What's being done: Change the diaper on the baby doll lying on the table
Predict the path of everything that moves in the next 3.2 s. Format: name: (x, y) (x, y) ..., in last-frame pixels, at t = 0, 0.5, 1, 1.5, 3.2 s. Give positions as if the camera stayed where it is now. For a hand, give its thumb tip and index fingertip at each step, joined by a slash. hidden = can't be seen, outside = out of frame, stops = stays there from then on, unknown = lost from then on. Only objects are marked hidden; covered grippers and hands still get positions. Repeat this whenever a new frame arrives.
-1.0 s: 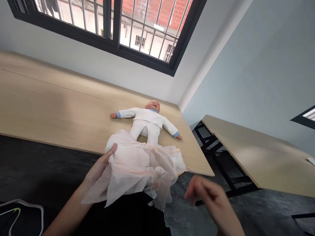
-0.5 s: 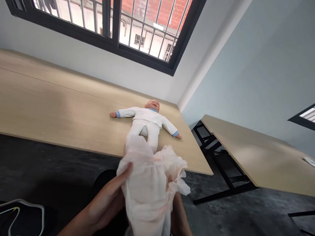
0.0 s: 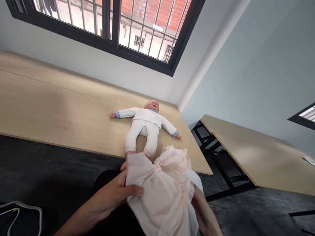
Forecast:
white and peach diaper: (162, 193) (158, 199) (158, 200) (159, 195) (160, 200)
left hand: (146, 191)/(149, 167) (144, 196)/(150, 167) (146, 194)/(151, 173) (145, 193)/(151, 169) (115, 167)/(142, 168)
right hand: (187, 185)/(182, 184) (189, 154)/(192, 148) (183, 192)/(175, 217) (191, 165)/(192, 175) (183, 174)/(182, 172)

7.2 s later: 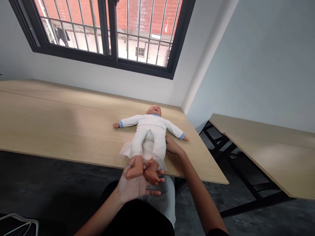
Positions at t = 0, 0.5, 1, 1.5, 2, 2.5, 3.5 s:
white and peach diaper: (148, 147) (145, 149) (145, 149) (145, 149) (145, 146) (141, 139) (148, 131)
left hand: (135, 158)/(152, 163) (132, 159)/(151, 164) (123, 161)/(130, 167) (122, 156)/(118, 151) (123, 160)/(121, 145) (130, 167)/(132, 151) (166, 151)/(169, 142)
right hand: (160, 138)/(157, 137) (152, 165)/(143, 159) (161, 165)/(155, 163) (139, 169)/(143, 153) (156, 164)/(147, 153) (145, 140)/(138, 138) (155, 122)/(155, 126)

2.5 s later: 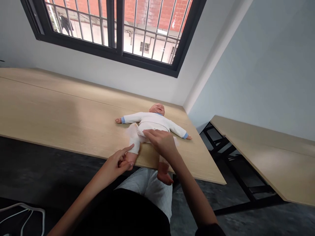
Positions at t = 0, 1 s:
white and peach diaper: (146, 136) (151, 128)
left hand: (132, 162)/(134, 147) (168, 149)/(172, 140)
right hand: (149, 137)/(141, 135) (158, 120)/(158, 124)

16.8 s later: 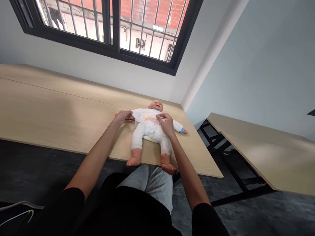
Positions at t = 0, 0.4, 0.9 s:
right hand: (156, 115)/(156, 117) (135, 115)/(137, 116) (145, 115)/(145, 114)

